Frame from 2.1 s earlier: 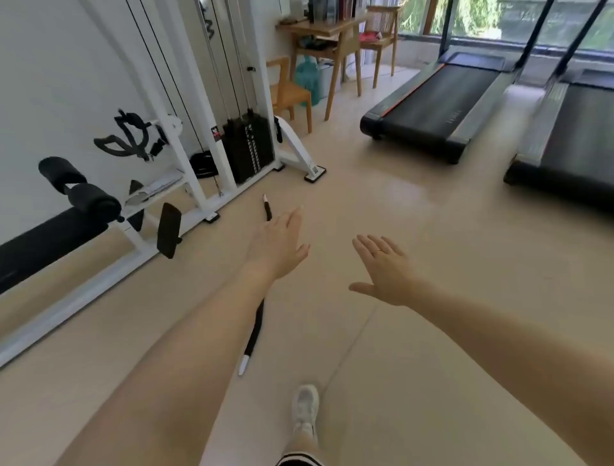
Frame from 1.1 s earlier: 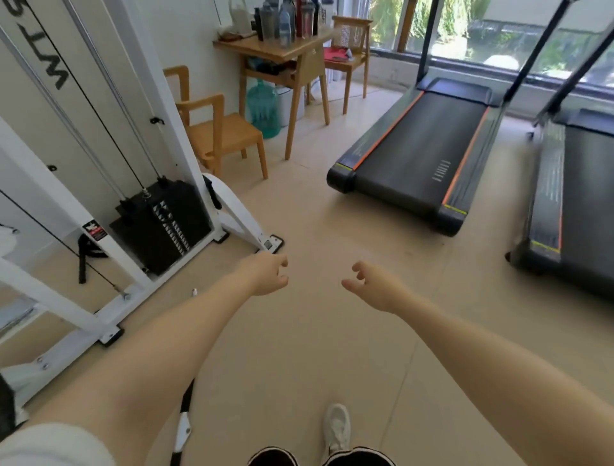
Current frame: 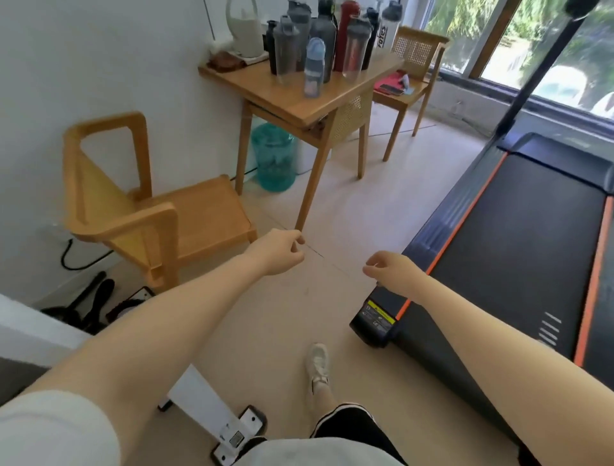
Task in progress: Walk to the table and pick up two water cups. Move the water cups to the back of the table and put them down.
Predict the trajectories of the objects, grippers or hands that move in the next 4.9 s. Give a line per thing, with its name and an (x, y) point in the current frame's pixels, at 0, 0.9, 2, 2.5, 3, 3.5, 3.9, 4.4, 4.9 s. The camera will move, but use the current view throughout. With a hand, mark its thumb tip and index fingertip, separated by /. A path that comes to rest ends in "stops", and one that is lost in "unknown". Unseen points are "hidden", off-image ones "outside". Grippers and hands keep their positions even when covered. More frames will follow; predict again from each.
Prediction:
pink cartoon bottle: hidden hidden (384, 11) (382, 12) outside outside outside (245, 24) (238, 34)
clear shaker with gray lid and black lettering: (389, 27) (389, 27) (389, 27) (387, 22) outside outside outside (252, 16) (250, 31)
left hand: (305, 250)/(306, 240) (378, 48)/(377, 52) outside (383, 23)/(369, 16) outside outside outside (247, 30)/(230, 11) (242, 39)/(229, 20)
right hand: (362, 265)/(365, 266) (383, 87)/(386, 92) (398, 12)/outside (398, 18)/(380, 8) outside outside outside (258, 19)/(244, 3) (257, 26)/(240, 17)

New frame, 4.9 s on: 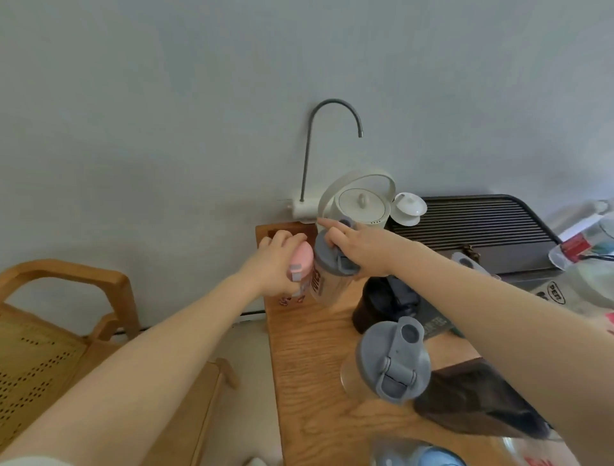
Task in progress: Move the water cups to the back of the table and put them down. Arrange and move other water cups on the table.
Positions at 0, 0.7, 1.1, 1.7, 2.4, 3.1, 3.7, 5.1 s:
pink cartoon bottle: (297, 274) (300, 253) stops
clear shaker with gray lid and black lettering: (333, 264) (343, 242) stops
small black shaker: (382, 303) (382, 303) (405, 302) (393, 279) (386, 258) stops
dark gray shaker with white lettering: (443, 306) (442, 305) (442, 304) (443, 298) (410, 308) (358, 304) (360, 310) (360, 310)
clear shaker with gray lid and red lettering: (386, 363) (386, 363) (386, 363) (386, 363) (359, 335) (310, 305) (300, 302) (300, 302)
smoky square bottle with strap: (480, 402) (480, 402) (480, 402) (480, 402) (480, 402) (480, 402) (500, 396) (437, 310)
small teal bottle with blue lid: (482, 311) (482, 311) (482, 311) (482, 311) (482, 311) (482, 311) (489, 297) (458, 316)
left hand: (301, 284)/(303, 230) (392, 307)/(397, 276) (410, 323)/(412, 272) (420, 275)/(419, 237) (390, 369)/(371, 284) (335, 313)/(307, 245) (557, 430)/(559, 342) (448, 302)/(467, 246)
right hand: (350, 268)/(326, 236) (449, 314)/(423, 245) (471, 325)/(434, 248) (464, 318)/(444, 244) (422, 331)/(397, 257) (347, 316)/(363, 238) (515, 312)/(504, 271) (498, 324)/(467, 288)

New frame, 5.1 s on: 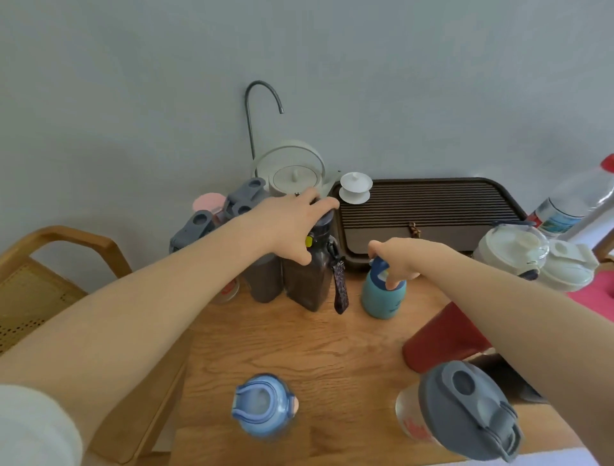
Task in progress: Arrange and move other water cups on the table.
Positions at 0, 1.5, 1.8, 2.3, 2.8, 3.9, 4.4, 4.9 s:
pink cartoon bottle: (209, 205) (209, 205) (209, 205) (209, 205) hidden (188, 219) (210, 129) (287, 194)
smoky square bottle with strap: (312, 261) (299, 250) (296, 256) (264, 268) (149, 303) (65, 221) (156, 188) (189, 203)
small teal bottle with blue lid: (384, 289) (340, 279) stops
left hand: (311, 251)/(338, 201) (253, 276)/(233, 209) (257, 267)/(243, 205) (283, 279)/(273, 194) (187, 334)/(156, 243) (89, 237)/(74, 175) (163, 205)/(172, 158) (200, 208)/(201, 185)
right hand: (389, 286)/(372, 253) (285, 240)/(290, 160) (287, 240)/(279, 205) (236, 235)/(222, 196) (97, 270)/(90, 219) (178, 206)/(181, 190) (203, 124)/(237, 92) (265, 167)/(320, 135)

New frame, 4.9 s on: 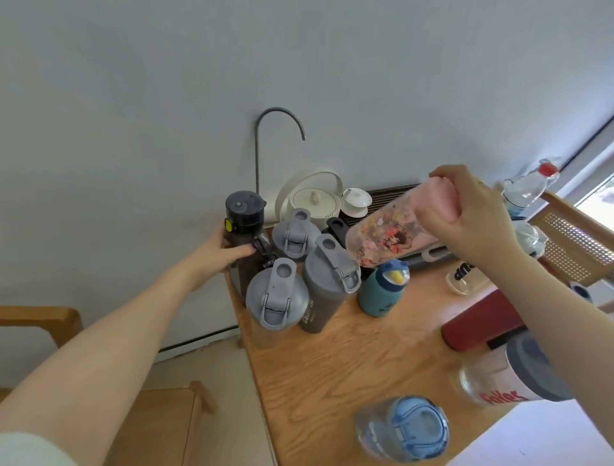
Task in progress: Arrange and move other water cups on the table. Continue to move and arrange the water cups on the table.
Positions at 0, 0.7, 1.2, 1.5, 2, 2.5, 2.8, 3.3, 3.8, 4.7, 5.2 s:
pink cartoon bottle: (401, 225) (367, 301) (375, 286) (373, 274) stops
smoky square bottle with strap: (246, 245) (246, 227) stops
clear shaker with gray lid and red lettering: (513, 373) (513, 373) (513, 373) (513, 373) (530, 365) (432, 331) (325, 364) (318, 407) (369, 364) (367, 332) (347, 335)
red thermos: (482, 322) (482, 322) (482, 322) (482, 322) (523, 300) (506, 301) (424, 321) (347, 328) (341, 340) (329, 362) (309, 357)
left hand: (262, 249)/(250, 223) (358, 295)/(347, 247) (384, 296)/(379, 256) (519, 325)/(504, 301) (569, 406)/(558, 335) (479, 373)/(455, 299) (341, 416)/(342, 329) (321, 454)/(332, 361) (384, 426)/(395, 305) (349, 368)/(343, 303) (329, 360)/(326, 297)
right hand: (419, 206)/(434, 171) (364, 300)/(362, 267) (387, 286)/(374, 233) (540, 300)/(502, 262) (527, 315)/(503, 267) (515, 303)/(481, 253) (438, 329)/(403, 271) (352, 358)/(322, 287) (377, 427)/(373, 301) (369, 359)/(387, 312) (348, 350)/(373, 321)

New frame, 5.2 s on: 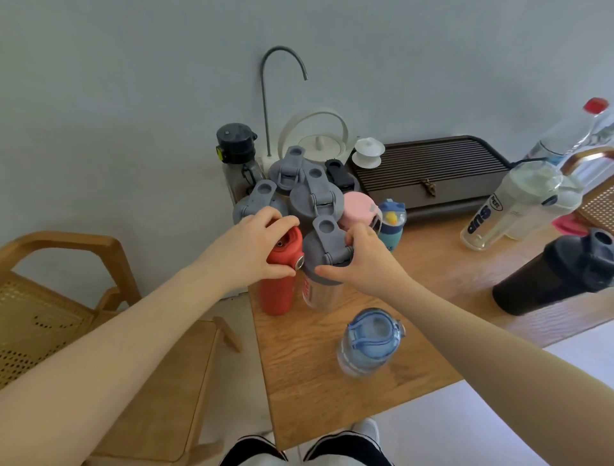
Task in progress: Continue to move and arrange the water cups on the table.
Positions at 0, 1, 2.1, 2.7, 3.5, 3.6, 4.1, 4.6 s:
red thermos: (280, 271) (269, 262) stops
large black shaker: (554, 273) (573, 274) (459, 253) (394, 261) stops
clear SUP bottle with white lid: (508, 205) (508, 205) (501, 219) (433, 251) (447, 248) (455, 239) stops
white translucent shaker: (547, 207) (547, 207) (547, 207) (547, 207) (547, 207) (547, 207) (542, 207) (452, 218)
left hand: (295, 272)/(299, 218) (592, 262)/(595, 213) (491, 262)/(464, 187) (405, 270)/(408, 206) (492, 230)/(483, 186) (510, 221)/(498, 185) (484, 224)/(467, 196) (487, 243)/(449, 207)
right hand: (317, 268)/(346, 245) (589, 281)/(596, 224) (515, 215)/(511, 175) (444, 248)/(452, 208) (472, 213)/(471, 181) (507, 204)/(504, 180) (537, 209)/(543, 177) (447, 221)/(439, 193)

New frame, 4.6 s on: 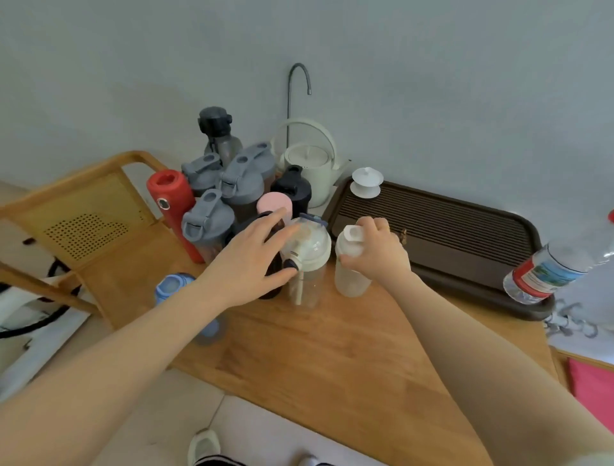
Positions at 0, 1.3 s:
white translucent shaker: (354, 259) (338, 258)
clear bottle with light blue lid: (185, 303) (358, 310)
left hand: (298, 268)/(295, 222) (304, 298)/(311, 245)
right hand: (340, 255)/(357, 230) (330, 326)/(361, 290)

